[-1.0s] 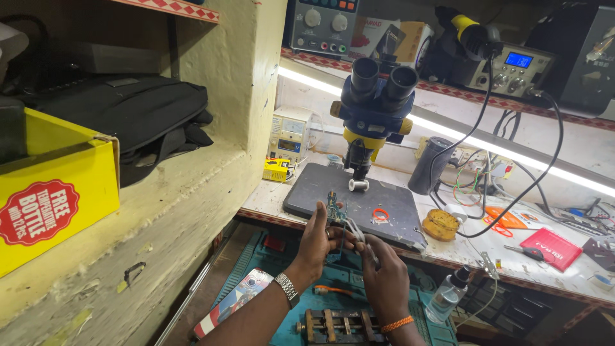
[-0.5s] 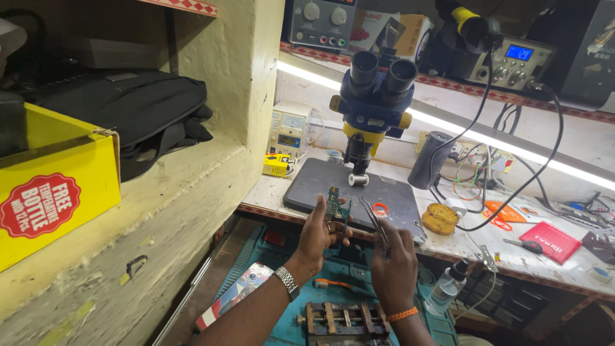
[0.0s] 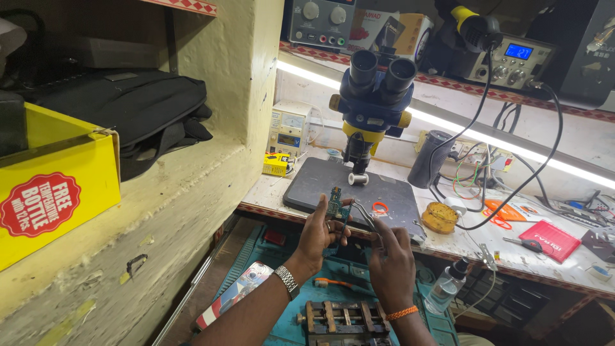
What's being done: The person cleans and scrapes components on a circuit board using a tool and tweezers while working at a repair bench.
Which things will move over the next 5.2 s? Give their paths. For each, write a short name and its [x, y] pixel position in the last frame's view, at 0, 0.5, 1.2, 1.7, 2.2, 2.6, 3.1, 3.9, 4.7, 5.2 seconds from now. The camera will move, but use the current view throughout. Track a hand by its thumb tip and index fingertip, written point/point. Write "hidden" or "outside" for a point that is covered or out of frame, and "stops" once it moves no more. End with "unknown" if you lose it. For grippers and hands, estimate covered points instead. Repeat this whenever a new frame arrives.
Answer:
curved metal tweezers: [372, 222] [374, 225] [374, 223] [373, 223] [373, 224] [373, 224] [380, 215] [375, 195] [382, 199] [382, 199]
orange and teal toothbrush: [354, 287] [354, 287] [354, 287] [354, 287] [354, 287] [354, 287] [354, 287] [354, 287] [351, 278] [387, 238]
right hand: [374, 237]/[376, 218] [378, 238]/[377, 222] [379, 237]/[378, 222] [376, 234]/[376, 221] [376, 234]/[377, 223] [377, 234]/[377, 224] [384, 230]/[386, 220] [389, 196]/[385, 190] [351, 281]/[357, 275] [382, 244]/[385, 230]

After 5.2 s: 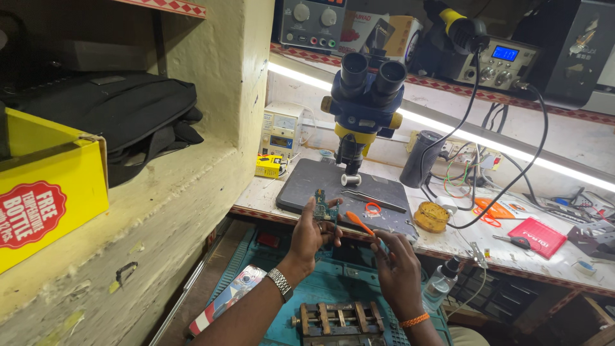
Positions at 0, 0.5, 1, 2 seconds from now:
small green circuit board: [324, 208] [330, 215] [342, 223] [339, 217]
orange and teal toothbrush: [378, 240] [371, 245] [373, 246] [488, 207]
left hand: [309, 199]/[340, 202] [320, 207]/[356, 214] [331, 212]/[363, 220] [326, 206]/[356, 212]
right hand: [374, 246]/[376, 232] [369, 245]/[373, 246] [371, 244]/[376, 244] [480, 223]/[477, 209]

